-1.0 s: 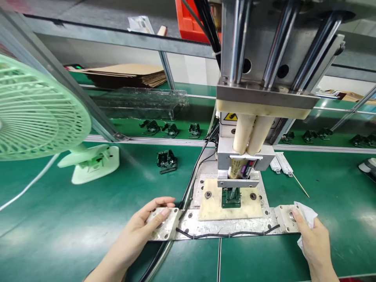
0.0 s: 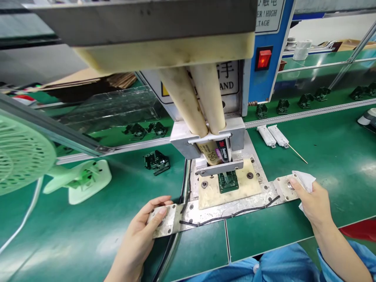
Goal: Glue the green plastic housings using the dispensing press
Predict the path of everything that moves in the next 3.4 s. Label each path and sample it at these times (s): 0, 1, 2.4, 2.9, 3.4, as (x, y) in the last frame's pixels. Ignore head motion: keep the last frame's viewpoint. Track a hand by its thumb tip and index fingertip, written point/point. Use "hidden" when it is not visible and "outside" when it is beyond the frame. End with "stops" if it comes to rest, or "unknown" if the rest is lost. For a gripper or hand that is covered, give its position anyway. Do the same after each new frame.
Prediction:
white wiping cloth: (304, 183) (309, 181) (314, 226) outside hidden
green plastic housing: (228, 182) (228, 182) (204, 275) outside (217, 274)
left hand: (169, 204)/(169, 198) (169, 205)/(174, 199) (227, 227)/(236, 279) (238, 270)/outside outside/(202, 248)
right hand: (289, 179)/(293, 177) (293, 177)/(298, 176) (304, 228)/(303, 214) outside unknown

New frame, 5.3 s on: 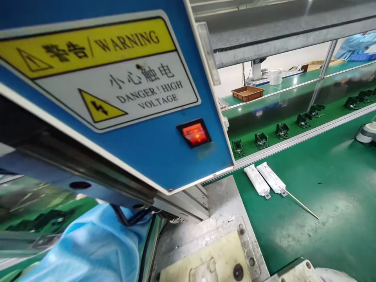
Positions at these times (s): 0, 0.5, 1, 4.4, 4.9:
green plastic housing: hidden hidden outside (217, 275) (217, 275)

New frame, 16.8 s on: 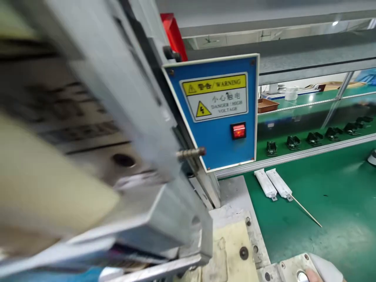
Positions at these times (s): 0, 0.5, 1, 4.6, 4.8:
white wiping cloth: hidden hidden (333, 275) (344, 266) (344, 272)

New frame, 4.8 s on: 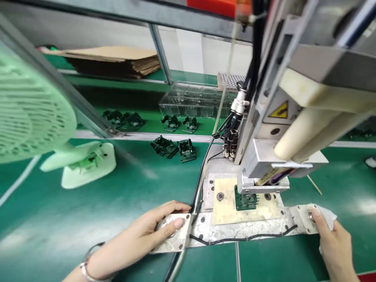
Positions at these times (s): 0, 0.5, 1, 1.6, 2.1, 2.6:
white wiping cloth: (327, 219) (323, 218) (329, 220) (331, 220) (330, 220) outside
green plastic housing: (246, 198) (246, 198) (246, 198) (246, 198) (243, 207) outside
left hand: (184, 219)/(191, 212) (181, 216)/(185, 209) (185, 218)/(189, 208) (218, 214)/(216, 181) (255, 208)/(245, 204) outside

